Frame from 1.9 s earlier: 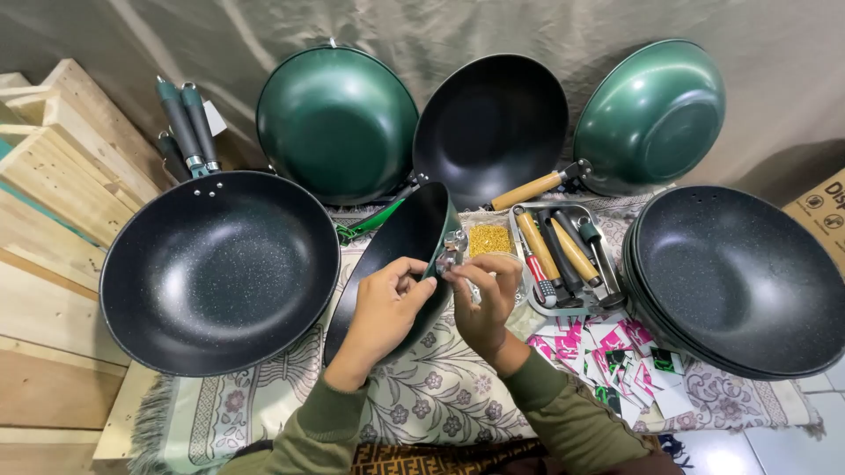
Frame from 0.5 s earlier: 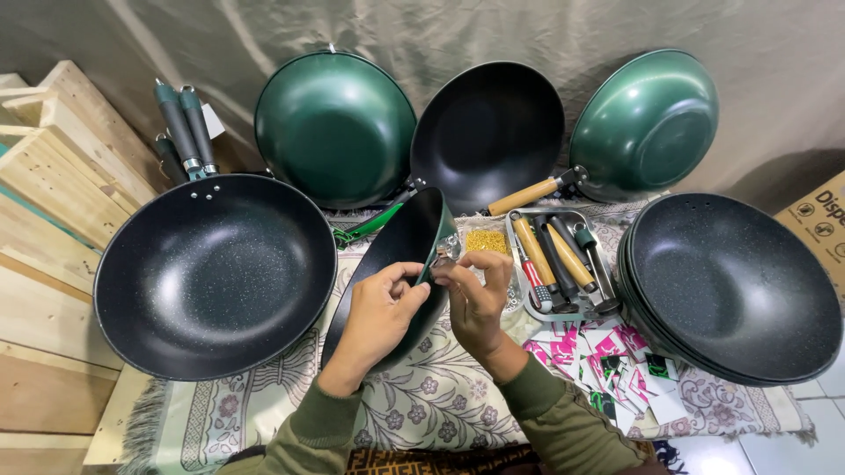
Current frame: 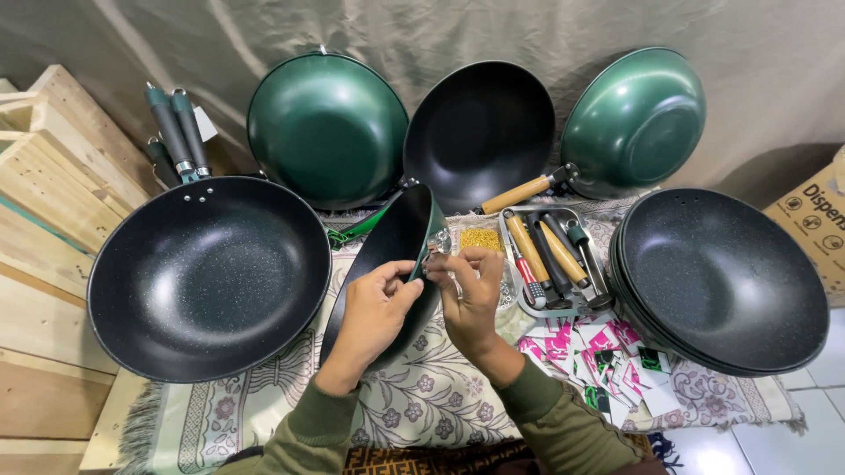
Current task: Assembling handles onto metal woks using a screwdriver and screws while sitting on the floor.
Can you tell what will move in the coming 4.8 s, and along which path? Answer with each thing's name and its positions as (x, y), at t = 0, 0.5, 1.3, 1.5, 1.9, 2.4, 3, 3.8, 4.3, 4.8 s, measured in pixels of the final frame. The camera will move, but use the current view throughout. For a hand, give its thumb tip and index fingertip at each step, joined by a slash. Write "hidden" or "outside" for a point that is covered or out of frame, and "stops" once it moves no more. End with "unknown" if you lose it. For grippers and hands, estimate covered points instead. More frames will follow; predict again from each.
green wok with black interior and metal bracket: (388, 264) (392, 268) (391, 269) (389, 268) (392, 267) (392, 265) (391, 263) (394, 266) (424, 324) (458, 364)
small clear plastic screw container: hidden hidden hidden hidden (487, 288) (489, 291) (457, 228) (440, 223) (428, 220) (428, 220)
left hand: (415, 284)/(420, 271) (416, 283)/(417, 268) (421, 285)/(421, 272) (419, 283)/(419, 271) (417, 282)/(418, 268) (414, 280)/(415, 267) (413, 279)/(413, 267) (426, 287)/(426, 274) (497, 328)/(503, 297) (440, 291)/(429, 252)
right hand: (429, 266)/(429, 268) (433, 269)/(430, 268) (437, 272)/(434, 271) (437, 273)/(436, 267) (504, 263)/(510, 256) (501, 271)/(506, 267) (474, 239)/(478, 237) (453, 257)/(465, 234) (490, 329)/(506, 276) (510, 289)/(494, 259)

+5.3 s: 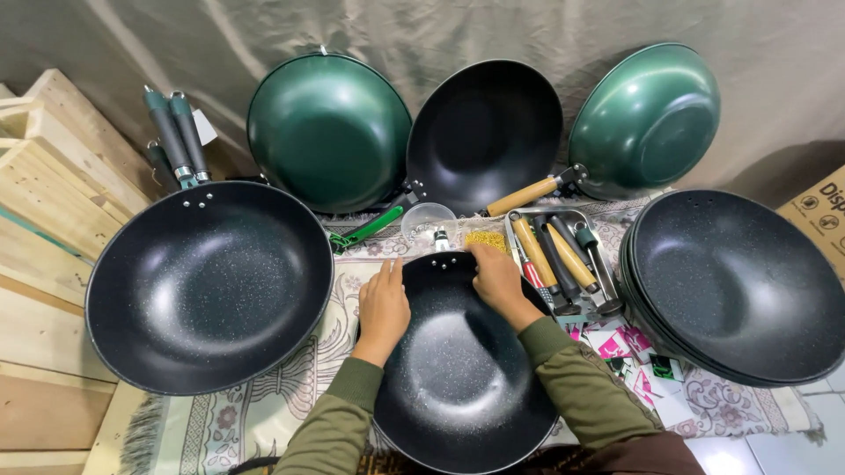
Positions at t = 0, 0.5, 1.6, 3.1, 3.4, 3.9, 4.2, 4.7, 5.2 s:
green wok with black interior and metal bracket: (458, 359) (457, 356) (447, 344) stops
red and white flag-pattern screwdriver: (532, 276) (532, 276) (532, 269) (433, 299) stops
left hand: (400, 287)/(399, 258) (395, 288)/(401, 257) (566, 305)/(507, 258) (427, 310)/(427, 301) (426, 311)/(426, 301) (427, 312)/(428, 301) (428, 311)/(429, 300) (436, 315)/(429, 303) (436, 322)/(424, 301)
right hand: (480, 267)/(467, 249) (480, 265)/(464, 247) (531, 280)/(540, 282) (432, 304)/(429, 311) (431, 305)/(429, 312) (431, 305)/(429, 312) (428, 305)/(428, 312) (434, 310)/(433, 315) (445, 301)/(440, 311)

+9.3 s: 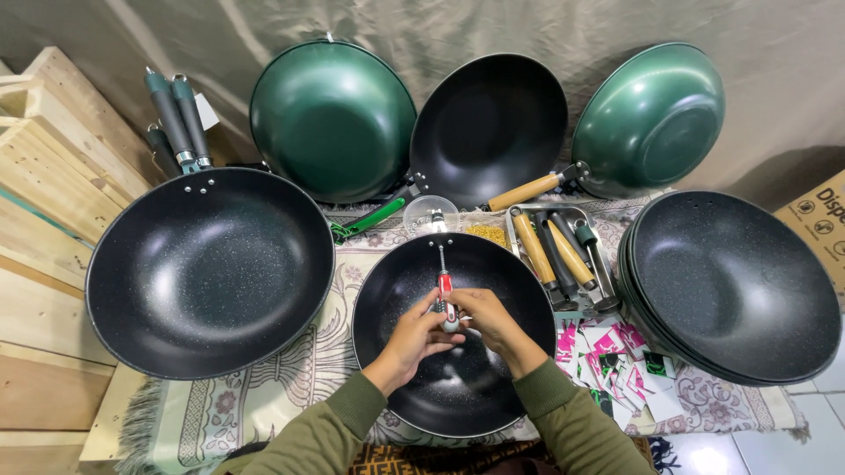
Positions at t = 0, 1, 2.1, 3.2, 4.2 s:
right hand: (443, 295)/(440, 299) (443, 293)/(450, 313) (446, 298)/(451, 315) (443, 304)/(448, 310) (451, 299)/(453, 307)

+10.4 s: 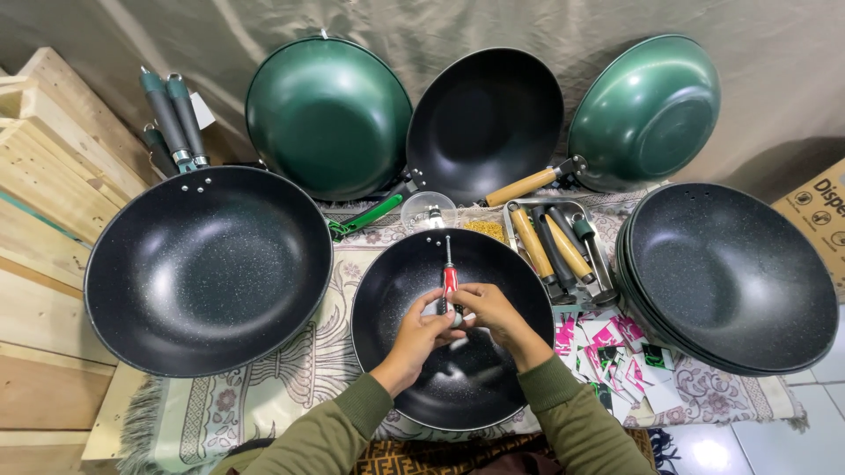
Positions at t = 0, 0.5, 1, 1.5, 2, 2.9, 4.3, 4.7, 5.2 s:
right hand: (445, 295)/(447, 297) (446, 295)/(452, 304) (444, 297)/(456, 310) (445, 295)/(456, 307) (444, 296)/(459, 311) (446, 299)/(462, 312) (450, 295)/(455, 300) stops

